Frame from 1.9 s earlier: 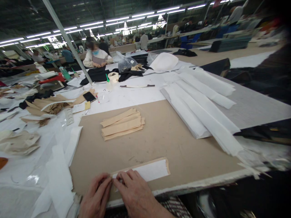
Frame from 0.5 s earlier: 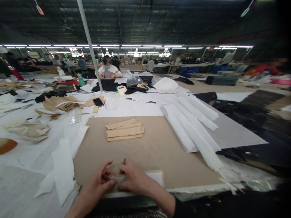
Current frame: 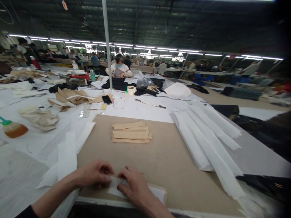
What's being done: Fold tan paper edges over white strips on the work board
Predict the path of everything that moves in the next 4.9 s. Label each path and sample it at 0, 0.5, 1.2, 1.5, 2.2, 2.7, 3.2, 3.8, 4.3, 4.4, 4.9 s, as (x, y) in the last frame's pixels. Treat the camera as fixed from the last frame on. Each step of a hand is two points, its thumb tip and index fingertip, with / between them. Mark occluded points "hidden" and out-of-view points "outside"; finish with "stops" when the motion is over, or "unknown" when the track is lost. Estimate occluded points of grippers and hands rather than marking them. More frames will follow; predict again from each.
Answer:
tan paper strip with white lining: (136, 191) (136, 191) (135, 190) (134, 192) (137, 194) (147, 198) (149, 199) (149, 198) (149, 200) (148, 198) (155, 198)
left hand: (111, 182)/(112, 177) (109, 175)/(109, 178) (110, 183)/(111, 185) (111, 181)/(120, 179) (124, 192)/(131, 182) (141, 190)/(146, 181) (149, 189)/(151, 188) (143, 197)/(151, 190) (151, 199)/(150, 195) (160, 197)/(160, 190) (170, 196)/(170, 192)
right hand: (121, 187)/(119, 180) (121, 181)/(117, 179) (120, 189)/(119, 184) (132, 186)/(129, 183) (143, 194)/(140, 187) (158, 195)/(157, 181) (162, 196)/(161, 189) (164, 202)/(163, 197) (163, 200)/(161, 194) (165, 197)/(164, 192) (183, 213)/(178, 201)

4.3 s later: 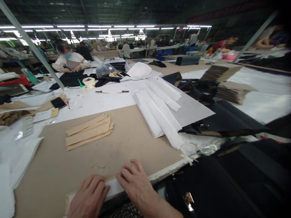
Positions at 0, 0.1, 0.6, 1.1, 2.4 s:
left hand: (108, 189)/(108, 186) (116, 183)/(116, 176) (126, 176)/(128, 171) (126, 173)/(127, 174) (122, 186)/(129, 176)
right hand: (120, 183)/(118, 178) (122, 180)/(120, 176) (133, 186)/(130, 178) (131, 184)/(130, 175) (132, 188)/(128, 169)

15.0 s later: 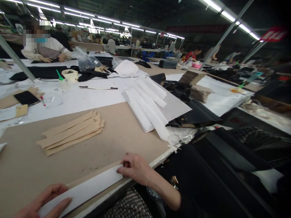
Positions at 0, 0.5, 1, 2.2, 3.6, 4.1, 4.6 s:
white strip: (85, 190) (87, 187) (87, 187) (89, 186) (90, 185) (91, 185) (90, 187)
right hand: (119, 171)/(122, 170) (119, 170)/(123, 169) (119, 170)/(122, 168) (117, 167)/(122, 170) (80, 217)/(78, 206) (122, 194)/(125, 162) (129, 181)/(126, 170)

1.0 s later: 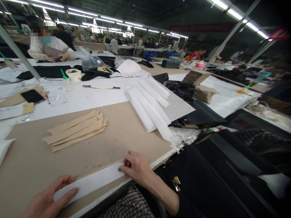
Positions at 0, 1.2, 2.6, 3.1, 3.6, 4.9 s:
left hand: (75, 183)/(73, 180) (60, 192)/(59, 188) unknown
right hand: (122, 168)/(126, 167) (121, 165)/(126, 168) (85, 212)/(83, 201) (125, 192)/(128, 161) (132, 180)/(129, 169) (132, 174)/(124, 168)

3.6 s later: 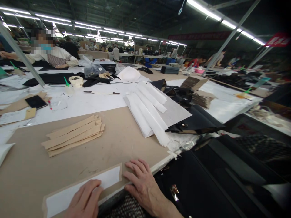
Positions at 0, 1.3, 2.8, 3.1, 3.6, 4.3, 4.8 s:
left hand: (100, 196)/(106, 186) (107, 188)/(117, 177) (109, 197)/(117, 182) (112, 202)/(118, 185) (109, 202)/(117, 188) (107, 199)/(115, 189) (106, 180)/(116, 169)
right hand: (125, 186)/(123, 175) (125, 180)/(117, 173) (118, 173)/(117, 175) (117, 175)/(117, 174) (119, 180)/(118, 174) (125, 185)/(118, 185) (126, 170)/(118, 165)

